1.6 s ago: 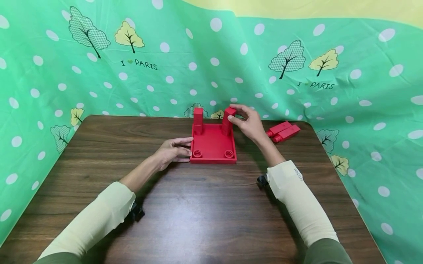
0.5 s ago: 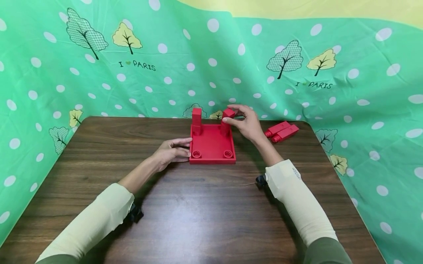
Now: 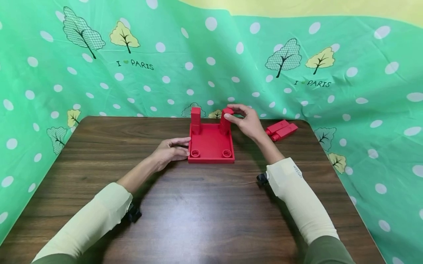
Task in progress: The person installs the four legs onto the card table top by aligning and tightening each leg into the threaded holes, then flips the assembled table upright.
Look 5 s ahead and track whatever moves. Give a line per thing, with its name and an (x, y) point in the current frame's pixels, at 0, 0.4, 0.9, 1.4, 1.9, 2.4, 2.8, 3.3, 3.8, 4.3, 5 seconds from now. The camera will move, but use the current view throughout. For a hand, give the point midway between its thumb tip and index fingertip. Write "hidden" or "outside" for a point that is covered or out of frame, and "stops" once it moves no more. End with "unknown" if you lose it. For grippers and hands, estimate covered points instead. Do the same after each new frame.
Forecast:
right hand: (233, 110) (233, 111) (231, 113) (232, 109) (232, 112) (232, 112) (233, 111) (248, 110) (267, 112) (290, 114) (303, 123)

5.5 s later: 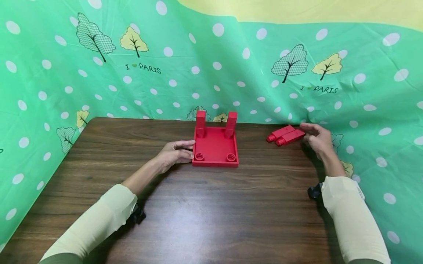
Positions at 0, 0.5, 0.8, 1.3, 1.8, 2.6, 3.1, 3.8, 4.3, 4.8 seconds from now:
red table leg: (291, 137) (291, 137) (290, 137) (289, 139) (291, 137) (285, 134) (281, 132) (273, 129) (265, 128) (251, 128)
left hand: (199, 149) (199, 149) (199, 149) (199, 149) (199, 149) (197, 151) (192, 152) (195, 159) (198, 169) (196, 175)
right hand: (312, 131) (308, 134) (305, 134) (306, 136) (308, 133) (301, 127) (293, 123) (281, 119) (269, 120) (256, 120)

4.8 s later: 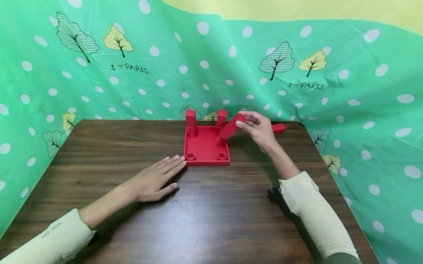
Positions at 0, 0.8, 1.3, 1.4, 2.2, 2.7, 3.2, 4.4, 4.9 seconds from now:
red table leg: (231, 128) (213, 131) (207, 135) (205, 137) (194, 145) (191, 146) stops
right hand: (245, 118) (223, 121) (214, 125) (212, 126) (198, 134) (194, 136) stops

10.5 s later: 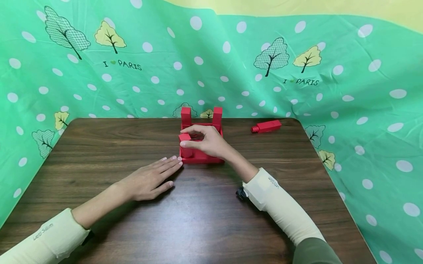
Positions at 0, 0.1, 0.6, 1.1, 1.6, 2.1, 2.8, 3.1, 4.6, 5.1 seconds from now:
right hand: (187, 139) (187, 139) (188, 140) (188, 141) (191, 136) (204, 132) (224, 128) (232, 126) (262, 119) (268, 119)

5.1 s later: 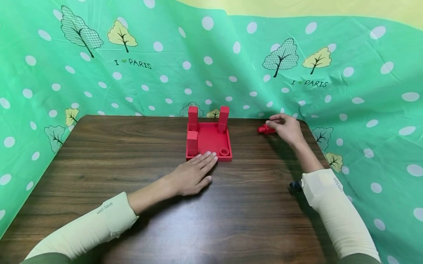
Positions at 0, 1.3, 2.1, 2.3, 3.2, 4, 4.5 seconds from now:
red table leg: (268, 129) (268, 129) (272, 128) (271, 128) (268, 127) (266, 123) (259, 125)
right hand: (276, 119) (296, 124) (291, 124) (290, 125) (287, 122) (284, 117) (275, 117)

